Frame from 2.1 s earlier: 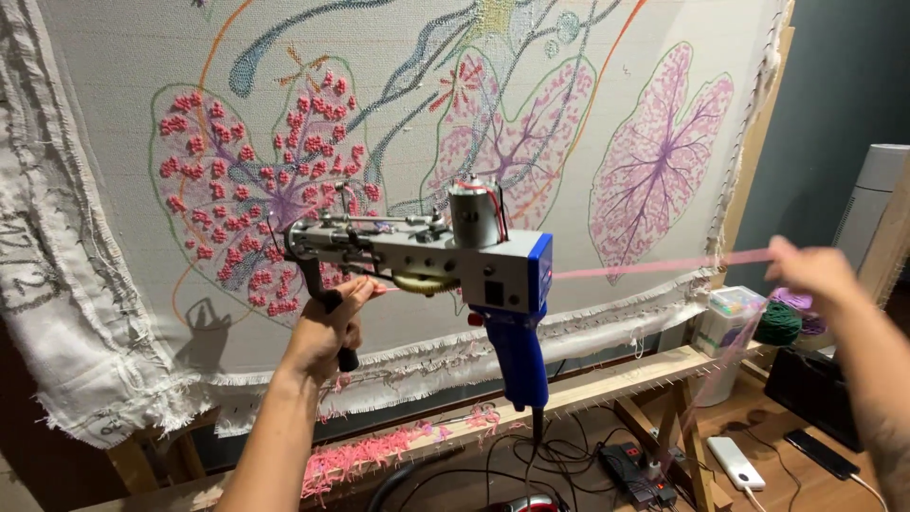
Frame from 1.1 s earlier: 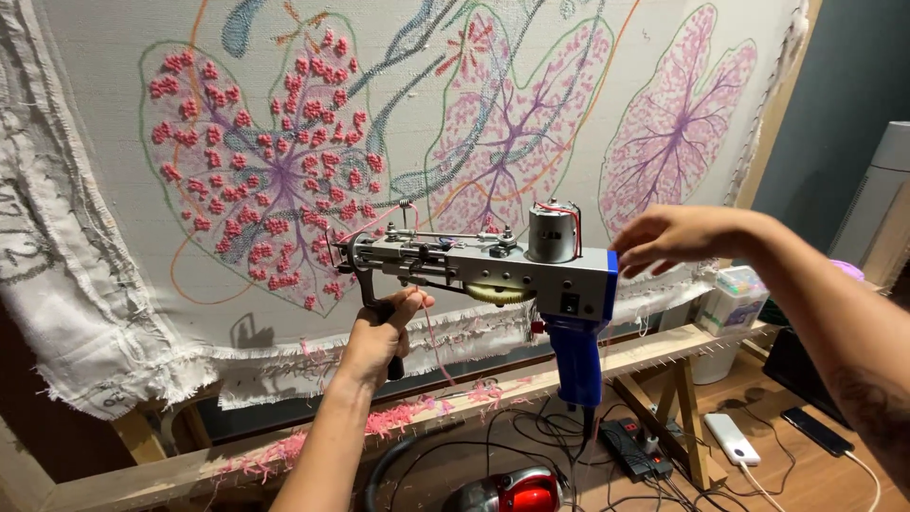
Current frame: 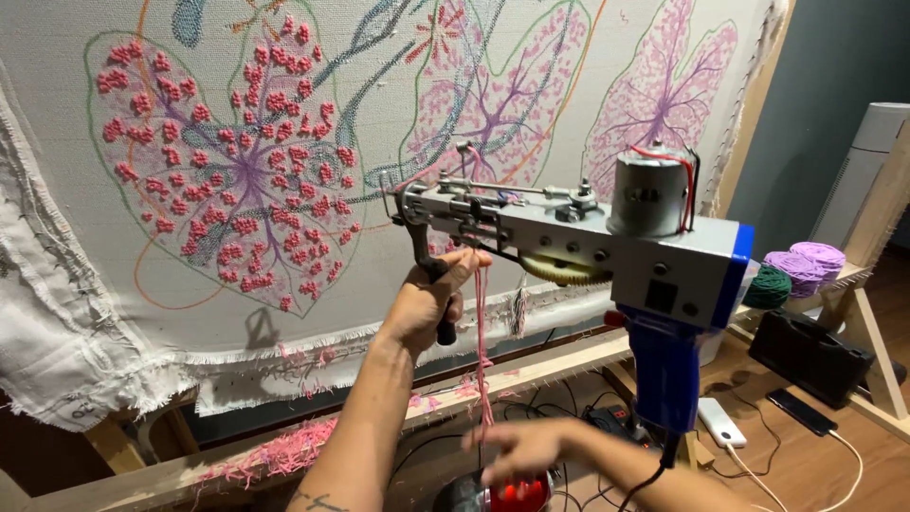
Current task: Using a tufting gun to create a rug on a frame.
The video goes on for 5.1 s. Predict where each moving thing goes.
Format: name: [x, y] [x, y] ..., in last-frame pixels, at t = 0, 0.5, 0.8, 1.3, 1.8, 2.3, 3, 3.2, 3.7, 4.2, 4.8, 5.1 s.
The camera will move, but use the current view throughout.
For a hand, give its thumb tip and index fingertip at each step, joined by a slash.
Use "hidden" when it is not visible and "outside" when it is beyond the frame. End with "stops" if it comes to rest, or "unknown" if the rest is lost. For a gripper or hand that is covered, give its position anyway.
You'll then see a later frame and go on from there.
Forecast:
silver and blue tufting gun: [604, 256] [535, 259] [556, 270] [548, 247] [541, 220] [580, 279] [619, 311] [621, 310] [631, 311] [627, 311] [631, 314] [638, 311]
pink yarn strand: [481, 341] [435, 323] [445, 287] [426, 344] [449, 326] [468, 355] [501, 381] [510, 378] [507, 383] [512, 380] [514, 380] [518, 372]
left hand: [472, 257]/[487, 263] [422, 259]/[437, 262] [431, 264]/[446, 267] [425, 262]/[438, 263] [429, 261]/[439, 262] [458, 298]/[472, 293] [497, 324]/[506, 322] [501, 333]/[510, 328] [513, 349]/[517, 344] [516, 330]/[519, 333] [523, 333]/[523, 334] [517, 330]/[509, 320]
right hand: [489, 479]/[475, 461] [579, 287]/[578, 278] unknown

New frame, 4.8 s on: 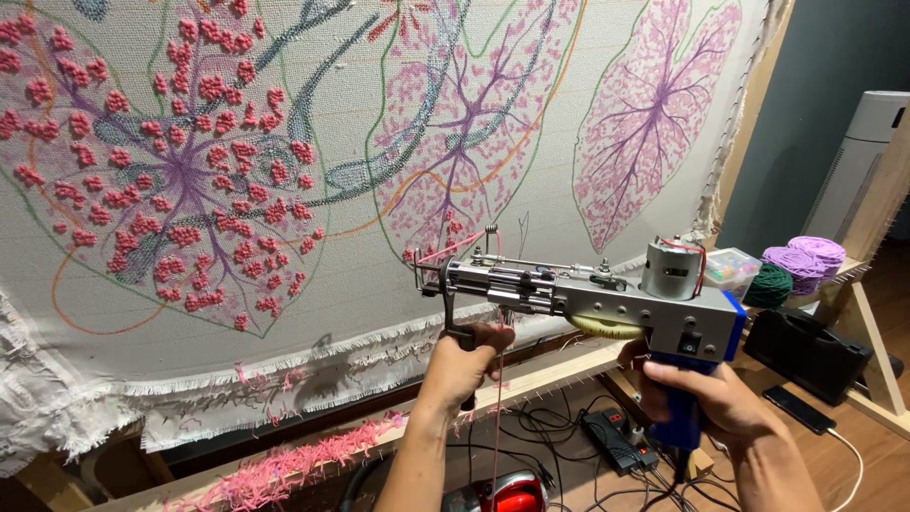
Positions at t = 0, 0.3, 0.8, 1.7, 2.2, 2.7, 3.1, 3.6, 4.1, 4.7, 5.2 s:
silver and blue tufting gun: [626, 309] [634, 304] [613, 298] [609, 299] [587, 293] [536, 287] [539, 286] [531, 280] [535, 274] [575, 279] [623, 293]
pink yarn strand: [500, 384] [505, 375] [495, 375] [496, 377] [490, 372] [474, 360] [477, 352] [471, 360] [469, 358] [480, 363] [501, 362]
left hand: [509, 333]/[509, 333] [503, 329]/[494, 318] [498, 330]/[483, 325] [496, 337]/[481, 335] [473, 323]/[469, 327] [435, 301]/[439, 313] [436, 298]/[443, 307] [443, 301]/[446, 311] [436, 295]/[443, 313] [472, 301]/[477, 295] [503, 303]/[509, 308]
right hand: [656, 367]/[641, 365] [656, 374]/[641, 360] [635, 365]/[625, 349] [632, 364]/[618, 346] [604, 362]/[601, 350] [539, 347]/[547, 332] [547, 346]/[554, 331] [555, 338]/[562, 311] [540, 335]/[542, 333] [597, 344]/[592, 338] [645, 367]/[640, 364]

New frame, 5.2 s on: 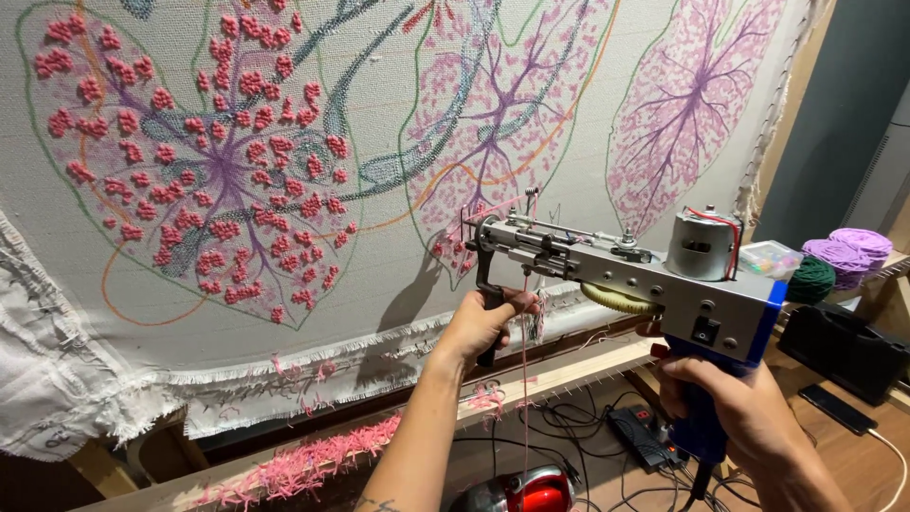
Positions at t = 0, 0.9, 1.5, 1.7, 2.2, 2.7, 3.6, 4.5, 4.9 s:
silver and blue tufting gun: [651, 289] [641, 298] [585, 280] [570, 272] [577, 264] [641, 281] [647, 294] [634, 300] [637, 301]
pink yarn strand: [525, 356] [525, 369] [500, 357] [497, 353] [515, 352] [532, 355] [535, 364] [533, 368] [527, 368]
left hand: [527, 297]/[533, 302] [533, 318]/[530, 321] [503, 295]/[495, 298] [492, 288]/[484, 292] [496, 281]/[490, 282] [527, 307]/[533, 304] [535, 309]/[538, 298] [532, 316]/[535, 314] [535, 327]/[529, 327]
right hand: [673, 364]/[667, 361] [660, 371]/[648, 361] [598, 342]/[595, 331] [578, 332]/[578, 330] [585, 324]/[583, 321] [671, 350]/[662, 339] [673, 369]/[659, 365] [663, 371]/[647, 363] [663, 372]/[646, 358]

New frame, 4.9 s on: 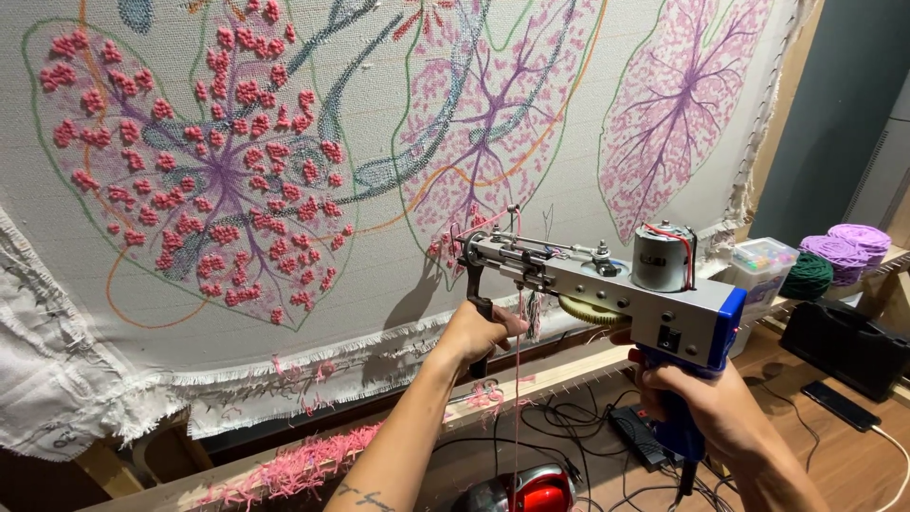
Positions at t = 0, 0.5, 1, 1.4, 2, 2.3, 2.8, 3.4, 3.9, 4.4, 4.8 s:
silver and blue tufting gun: [626, 300] [609, 290] [569, 270] [596, 284] [617, 298] [593, 290] [566, 284] [585, 275] [648, 286] [681, 285] [673, 286]
pink yarn strand: [518, 370] [515, 365] [499, 352] [503, 359] [516, 369] [508, 363] [499, 354] [487, 358] [517, 363] [523, 361] [532, 359]
left hand: [526, 328]/[521, 328] [515, 317]/[512, 313] [481, 293]/[482, 294] [497, 302]/[500, 301] [516, 314]/[513, 315] [491, 306]/[498, 303] [477, 293]/[461, 267] [488, 291]/[481, 284] [524, 301]/[538, 298] [538, 303]/[537, 309] [531, 297]/[538, 295]
right hand: [650, 372]/[634, 358] [628, 361]/[615, 349] [570, 332]/[562, 326] [612, 354]/[602, 353] [634, 378]/[613, 361] [603, 359]/[595, 353] [567, 347]/[566, 353] [594, 344]/[586, 338] [670, 368]/[654, 355] [703, 375]/[672, 360] [696, 368]/[662, 351]

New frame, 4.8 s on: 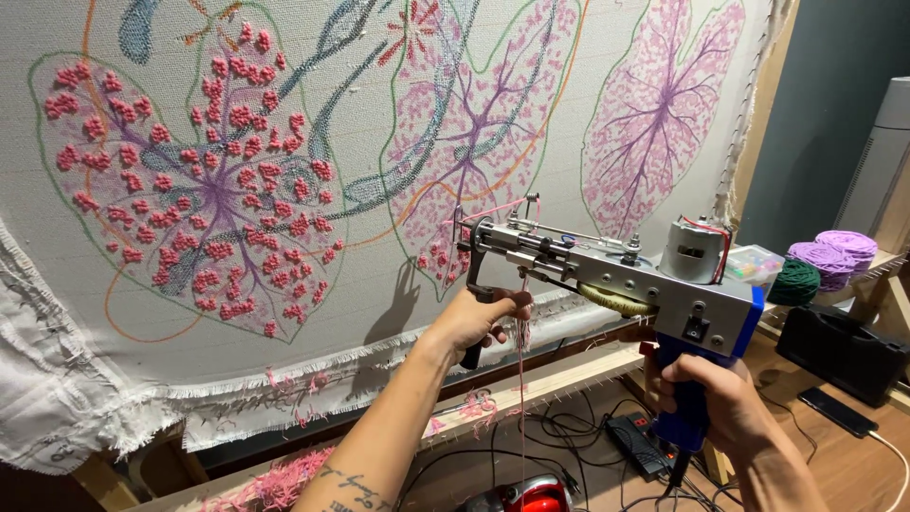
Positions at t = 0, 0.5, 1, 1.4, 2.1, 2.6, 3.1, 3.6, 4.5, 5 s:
silver and blue tufting gun: [651, 290] [644, 289] [625, 294] [615, 293] [561, 280] [561, 268] [627, 285] [653, 288] [674, 285] [676, 284]
pink yarn strand: [520, 363] [516, 370] [513, 379] [511, 377] [496, 360] [502, 358] [527, 358] [527, 359] [549, 356] [539, 358]
left hand: [519, 303]/[525, 301] [517, 307]/[527, 306] [514, 331]/[520, 332] [511, 326]/[518, 326] [482, 299]/[474, 306] [480, 289]/[474, 296] [518, 310]/[529, 302] [524, 313]/[532, 311] [445, 260]/[434, 261] [427, 253]/[425, 259]
right hand: [673, 368]/[643, 352] [672, 364]/[650, 363] [650, 373]/[628, 363] [637, 369]/[615, 353] [567, 339]/[562, 339] [568, 322]/[554, 321] [652, 361]/[638, 350] [677, 371]/[640, 349] [701, 368]/[680, 352] [703, 374]/[681, 354]

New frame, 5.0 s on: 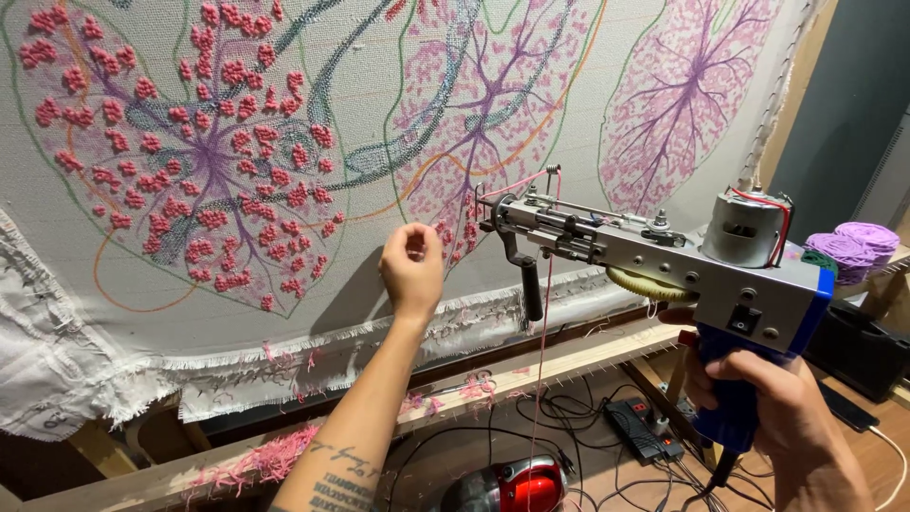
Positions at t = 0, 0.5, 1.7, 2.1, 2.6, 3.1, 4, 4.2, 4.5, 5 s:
silver and blue tufting gun: [694, 272] [659, 277] [583, 276] [569, 259] [586, 261] [672, 278] [706, 265] [726, 259] [733, 264] [735, 261]
pink yarn strand: [545, 341] [537, 355] [512, 340] [506, 332] [519, 323] [545, 344] [556, 334] [556, 331] [550, 336] [583, 338]
left hand: [434, 229]/[431, 235] [532, 294]/[529, 288] [484, 296]/[474, 281] [470, 290]/[464, 265] [491, 286]/[481, 269] [541, 307]/[545, 306] [563, 296]/[569, 300] [565, 297]/[566, 301] [560, 302]/[558, 306] [439, 240]/[431, 230]
right hand: [715, 365]/[693, 344] [687, 365]/[659, 342] [599, 341]/[595, 325] [576, 317]/[569, 311] [599, 325]/[594, 315] [703, 364]/[682, 343] [730, 354]/[696, 328] [746, 349]/[702, 321] [751, 351]/[698, 318] [751, 354]/[705, 333]

